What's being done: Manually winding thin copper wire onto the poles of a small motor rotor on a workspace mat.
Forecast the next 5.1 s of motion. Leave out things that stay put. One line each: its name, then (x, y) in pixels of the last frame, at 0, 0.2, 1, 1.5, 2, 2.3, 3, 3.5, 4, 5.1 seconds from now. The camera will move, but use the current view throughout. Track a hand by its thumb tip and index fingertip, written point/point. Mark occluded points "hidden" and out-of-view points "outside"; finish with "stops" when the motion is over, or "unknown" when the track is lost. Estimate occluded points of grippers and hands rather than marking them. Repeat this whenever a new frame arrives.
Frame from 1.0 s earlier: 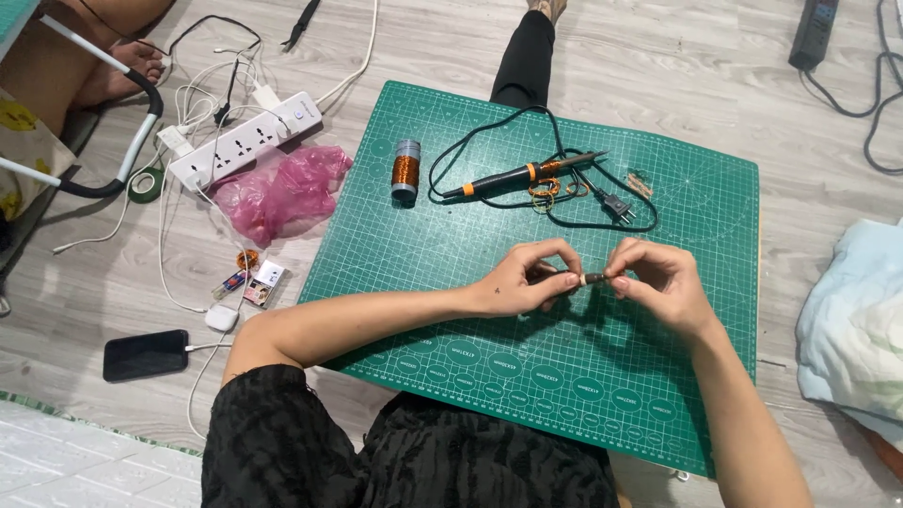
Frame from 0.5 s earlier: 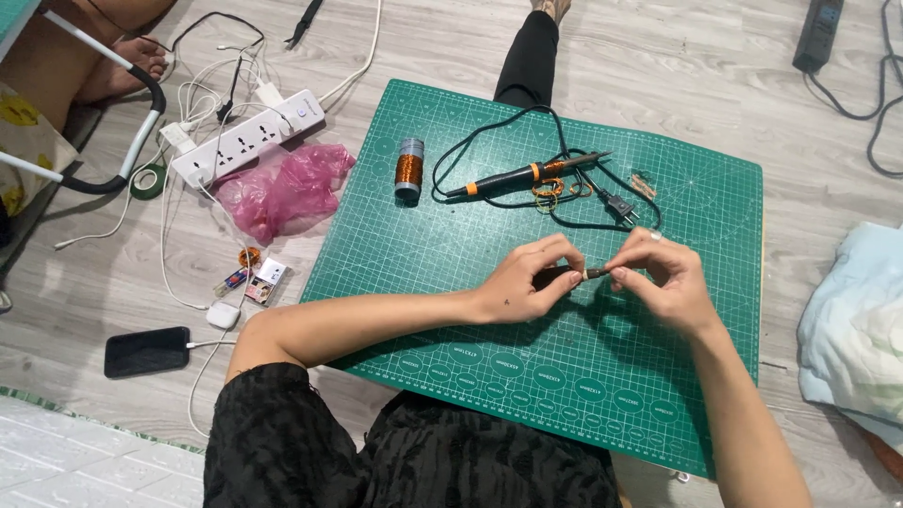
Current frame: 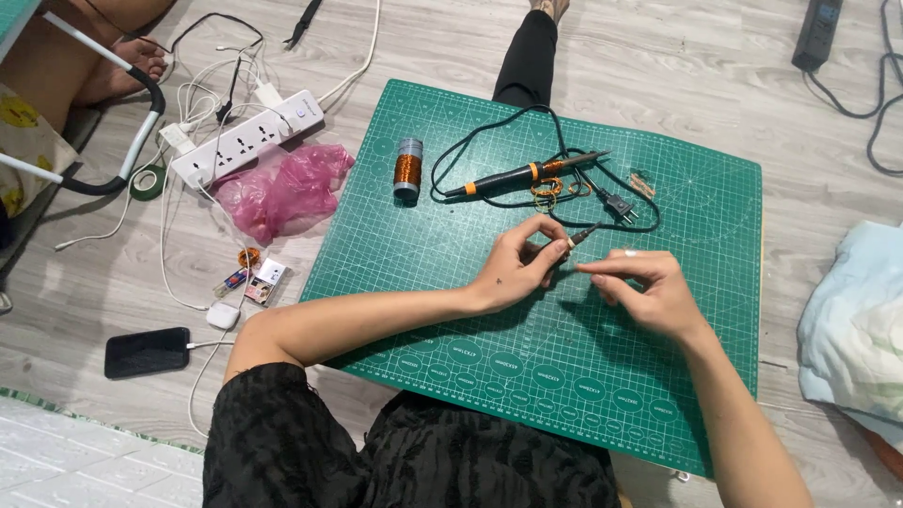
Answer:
dark cylindrical rotor with copper winding: (566, 247) (566, 249) (570, 295) (575, 299) (578, 298) (577, 294) (577, 286) (578, 288) (576, 286) (569, 268)
left hand: (561, 242)/(567, 243) (562, 244)/(563, 244) (584, 307)/(583, 287) (585, 314)/(588, 290) (585, 307)/(595, 286) (588, 305)/(598, 284) (572, 269)/(596, 272) (574, 274)/(601, 272) (568, 270)/(594, 269) (574, 279)/(585, 261)
right hand: (597, 279)/(585, 272) (593, 280)/(578, 276) (591, 277)/(600, 275) (597, 285)/(611, 282) (597, 285)/(610, 280) (598, 279)/(612, 279) (595, 269)/(605, 273) stops

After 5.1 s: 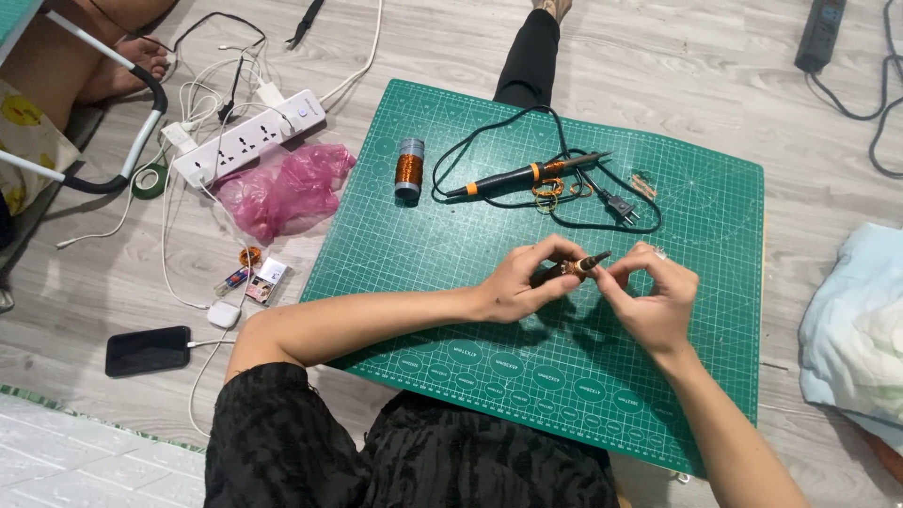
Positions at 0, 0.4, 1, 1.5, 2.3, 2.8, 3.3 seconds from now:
dark cylindrical rotor with copper winding: (570, 268) (569, 266) (569, 268) (576, 257) (538, 250) (536, 247) (529, 240)
left hand: (575, 280)/(586, 262) (569, 266)/(583, 263) (568, 271)/(581, 270) (573, 256)/(574, 281) (542, 207)/(561, 234) (530, 202)/(553, 225) (519, 198)/(542, 219)
right hand: (592, 264)/(604, 277) (584, 272)/(596, 269) (580, 282)/(586, 279) (587, 273)/(590, 269) (560, 288)/(563, 284) (536, 300)/(539, 301) (592, 285)/(591, 286)

